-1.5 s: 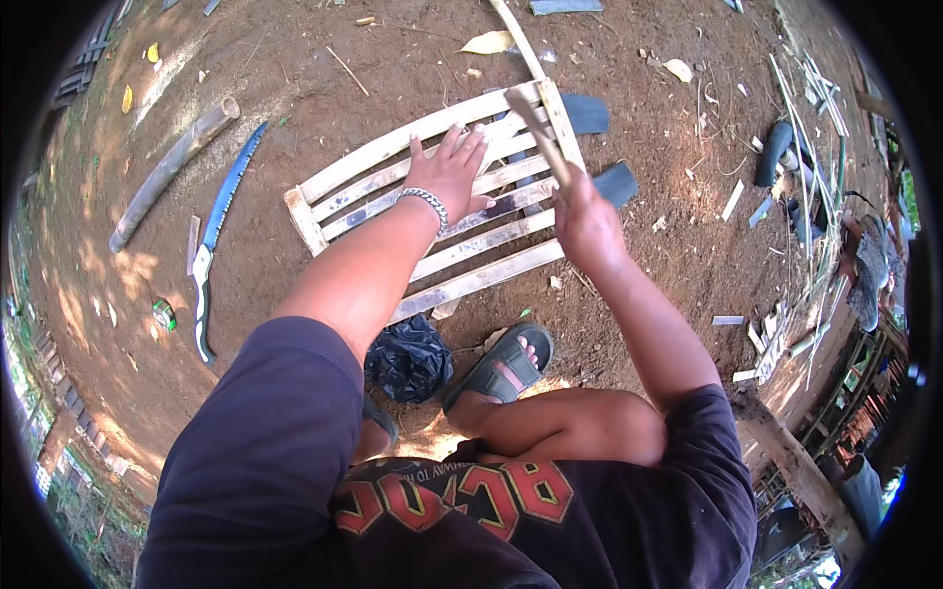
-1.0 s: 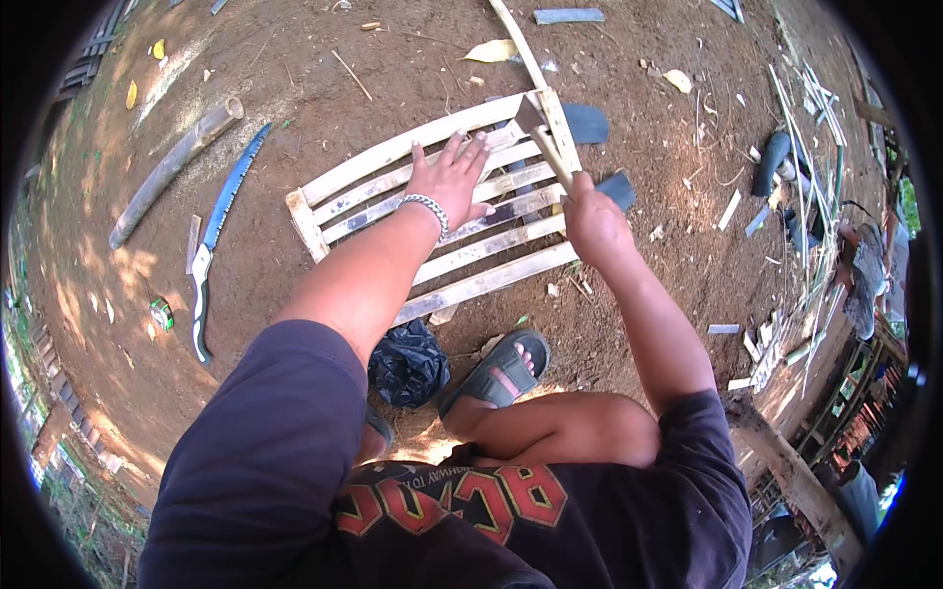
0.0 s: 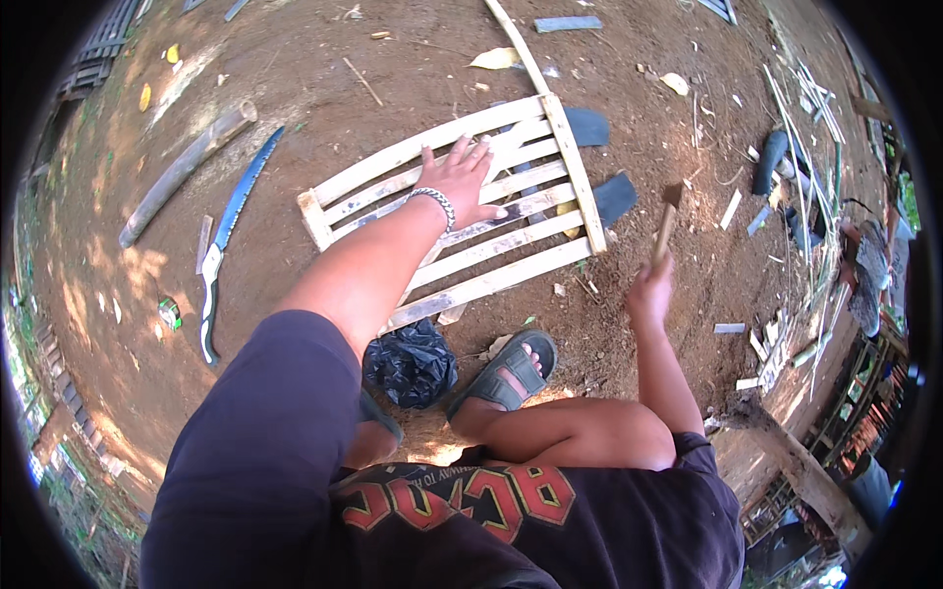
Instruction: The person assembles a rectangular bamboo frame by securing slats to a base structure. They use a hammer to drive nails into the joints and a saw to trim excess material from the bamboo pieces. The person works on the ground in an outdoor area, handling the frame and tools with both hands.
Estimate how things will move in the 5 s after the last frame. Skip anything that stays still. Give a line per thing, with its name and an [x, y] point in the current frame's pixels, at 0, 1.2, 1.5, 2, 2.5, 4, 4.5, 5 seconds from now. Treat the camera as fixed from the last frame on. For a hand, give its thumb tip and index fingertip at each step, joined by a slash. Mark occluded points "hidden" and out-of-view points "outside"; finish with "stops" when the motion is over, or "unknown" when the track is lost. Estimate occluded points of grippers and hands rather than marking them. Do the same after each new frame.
slatted bamboo frame with rubber flaps: [457, 224] [456, 213] [458, 213] [319, 250] [116, 342] [194, 379] stops
wooden-handled hammer: [667, 228] [664, 282] stops
left hand: [493, 210]/[488, 152] [337, 253]/[338, 247] [313, 247]/[324, 248] [193, 252]/[221, 246] [83, 458]/[109, 413] [311, 525]/[248, 481] [320, 537]/[257, 493] [320, 539]/[264, 497]
right hand: [647, 263]/[665, 250] [603, 227]/[613, 216] [621, 225]/[620, 212] [485, 249]/[490, 188] [137, 479]/[135, 416] [259, 490]/[264, 432] [274, 491]/[265, 439] [278, 483]/[270, 430]

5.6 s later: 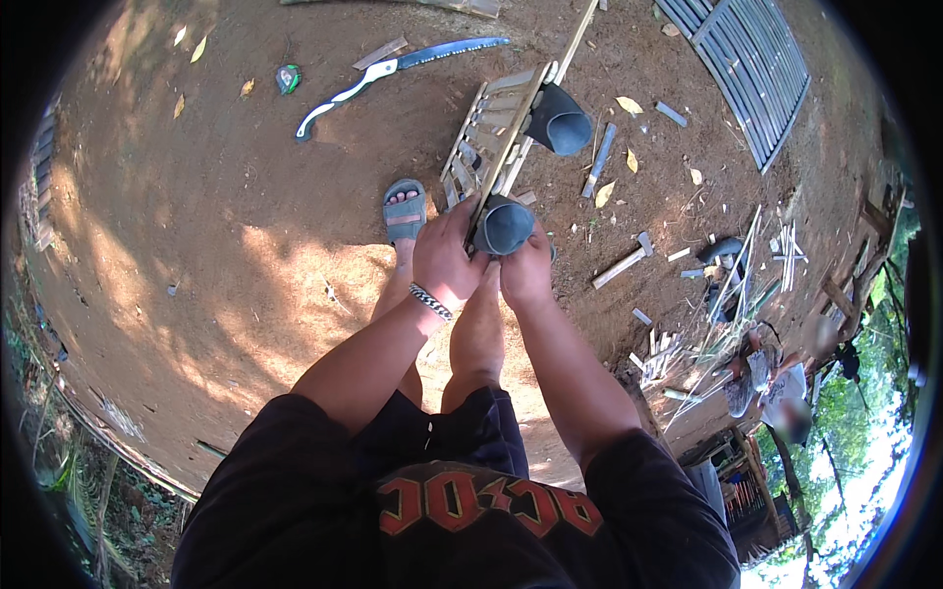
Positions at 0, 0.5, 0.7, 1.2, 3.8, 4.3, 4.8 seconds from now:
slatted bamboo frame with rubber flaps: [498, 144] [492, 143] [470, 135] [462, 131] hidden hidden [453, 152]
left hand: [487, 248]/[475, 195] [471, 236]/[461, 198] [443, 220]/[429, 185] [431, 207]/[423, 200] unknown
right hand: [502, 219]/[497, 196] [476, 215]/[473, 195] [461, 245]/[464, 225] [480, 296]/[485, 284] [537, 142]/[534, 135] [539, 140]/[536, 133] [519, 192]/[518, 188]

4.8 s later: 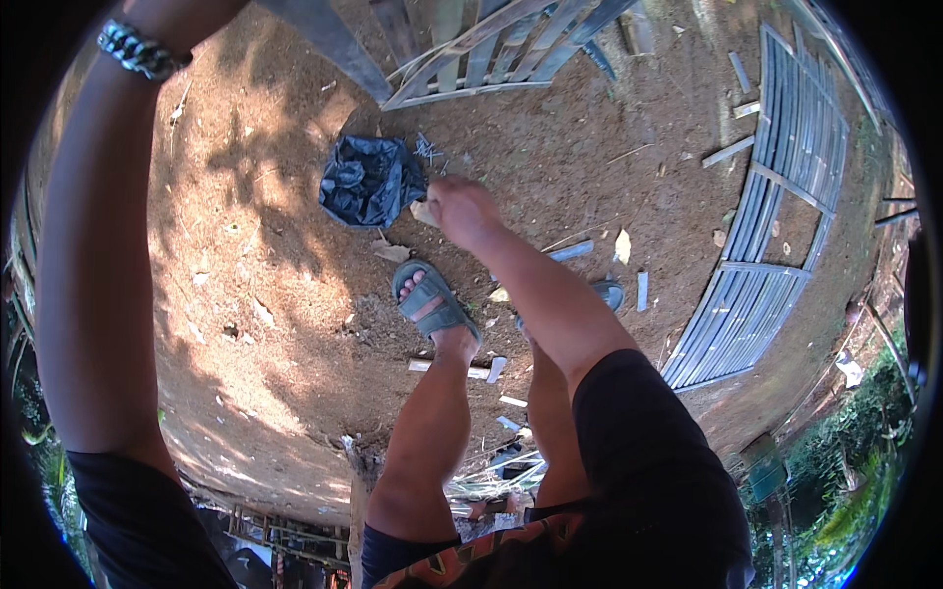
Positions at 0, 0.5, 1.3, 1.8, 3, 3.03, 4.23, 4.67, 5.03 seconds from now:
slatted bamboo frame with rubber flaps: [449, 44] [509, 9] [386, 25] [358, 36] [328, 60] [328, 63] [486, 84] [519, 163] [615, 265]
curved pruning saw with blue blade: [595, 56] [595, 56] outside outside [697, 269] [705, 262] [692, 280] stops
short thick bamboo pole: [625, 7] [625, 7] [625, 7] [625, 7] [625, 7] [625, 7] [611, 160] [608, 213] [639, 122]
left hand: outside outside [224, 44]/[203, 19] [204, 80]/[169, 67] [174, 115]/[143, 94] [173, 127]/[144, 103] [339, 151]/[314, 99] [418, 277]/[381, 238] [536, 362]/[525, 296]
right hand: [436, 204]/[439, 198] [542, 283]/[547, 279] [565, 39]/[574, 29] [566, 73]/[567, 82] [696, 274]/[707, 280] [692, 250]/[704, 253] [606, 281]/[628, 268] [591, 343]/[611, 321] [640, 339]/[653, 314]

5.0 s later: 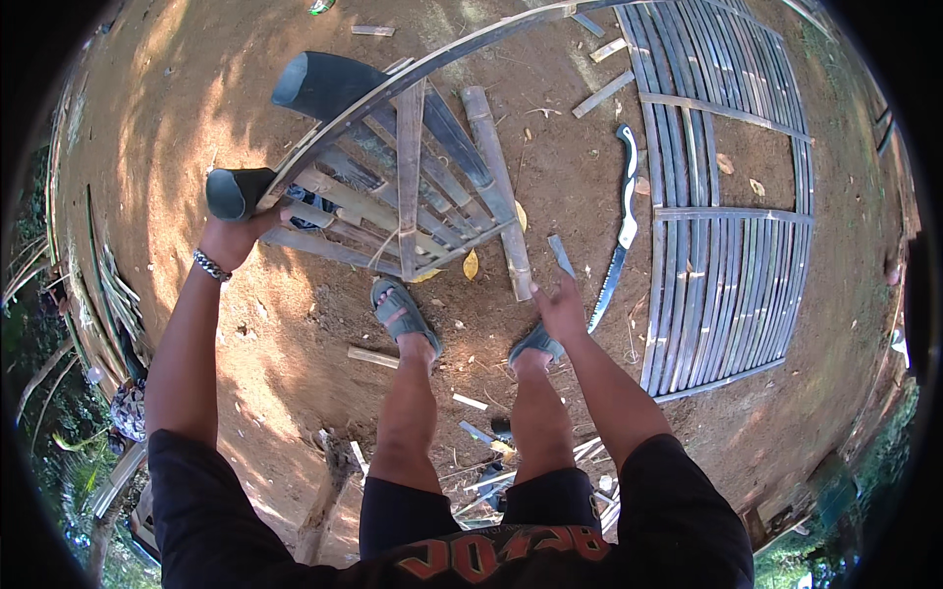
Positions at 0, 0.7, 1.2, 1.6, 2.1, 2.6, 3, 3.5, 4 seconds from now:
slatted bamboo frame with rubber flaps: [401, 184] [455, 232] [471, 229] stops
curved pruning saw with blue blade: [623, 243] [623, 243] [623, 243] [623, 243] [635, 193] [620, 262] [628, 203] [647, 270] [678, 273]
left hand: [286, 215]/[279, 182] [397, 175]/[368, 171] [425, 165]/[393, 153] [496, 143]/[469, 115] [502, 145]/[482, 116] [496, 135]/[470, 116] [499, 134]/[466, 116] [506, 136]/[472, 116] [507, 141]/[470, 118]
right hand: [533, 290]/[556, 269] [507, 262]/[523, 262] [515, 272]/[535, 257] [585, 247]/[606, 241] [636, 185]/[633, 196] [661, 238]/[658, 241] [627, 209]/[645, 195] [663, 223]/[680, 221] [708, 363]/[726, 353]

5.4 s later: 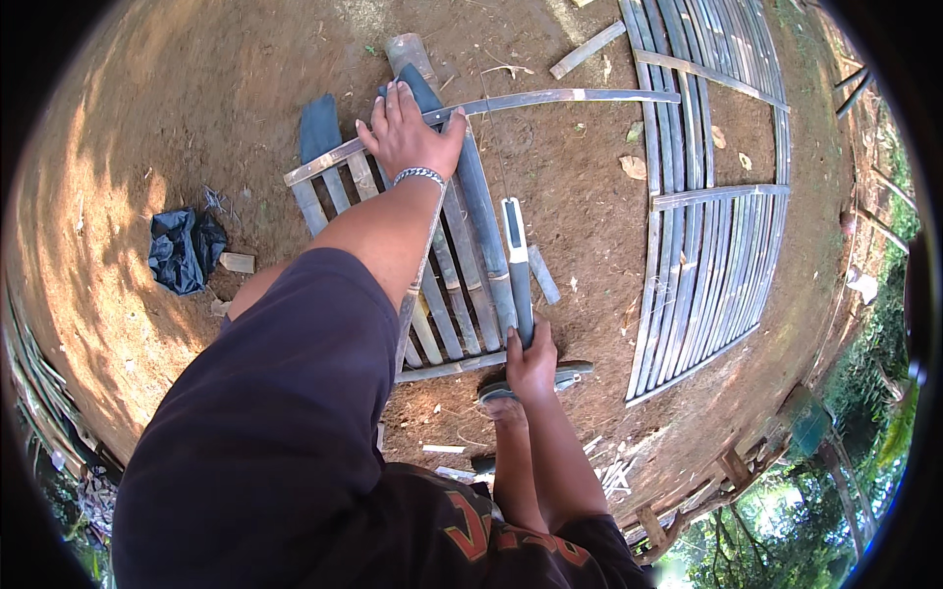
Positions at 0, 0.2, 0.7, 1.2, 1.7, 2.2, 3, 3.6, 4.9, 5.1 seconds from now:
curved pruning saw with blue blade: [511, 214] [489, 215] [484, 213] [480, 215] [471, 197] [476, 209] [466, 194] [464, 182] [475, 230] [464, 205]
right hand: [514, 333]/[528, 316] [499, 329]/[514, 312] [500, 323]/[514, 308] [496, 321]/[510, 305] [490, 314]/[506, 300] [493, 317]/[510, 304] [486, 311]/[504, 297] [481, 301]/[500, 292] [497, 326]/[514, 320] [489, 317]/[508, 310]

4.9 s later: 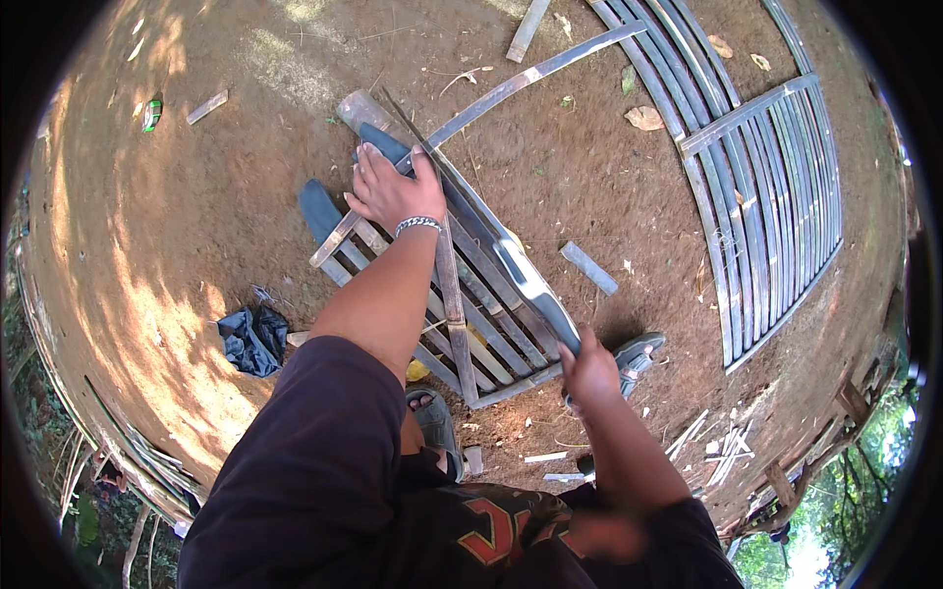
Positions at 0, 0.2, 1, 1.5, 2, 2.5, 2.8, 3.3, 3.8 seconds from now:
curved pruning saw with blue blade: [505, 247] [487, 225] [491, 231] [457, 164] [462, 174] [507, 239] [469, 187] [514, 238] [632, 152]
right hand: [554, 336]/[574, 325] [546, 328]/[567, 315] [543, 324]/[566, 315] [528, 283]/[553, 279] [533, 290]/[557, 286] [542, 322]/[566, 315] [529, 297]/[557, 296] [550, 330]/[571, 328] [638, 264]/[655, 265]

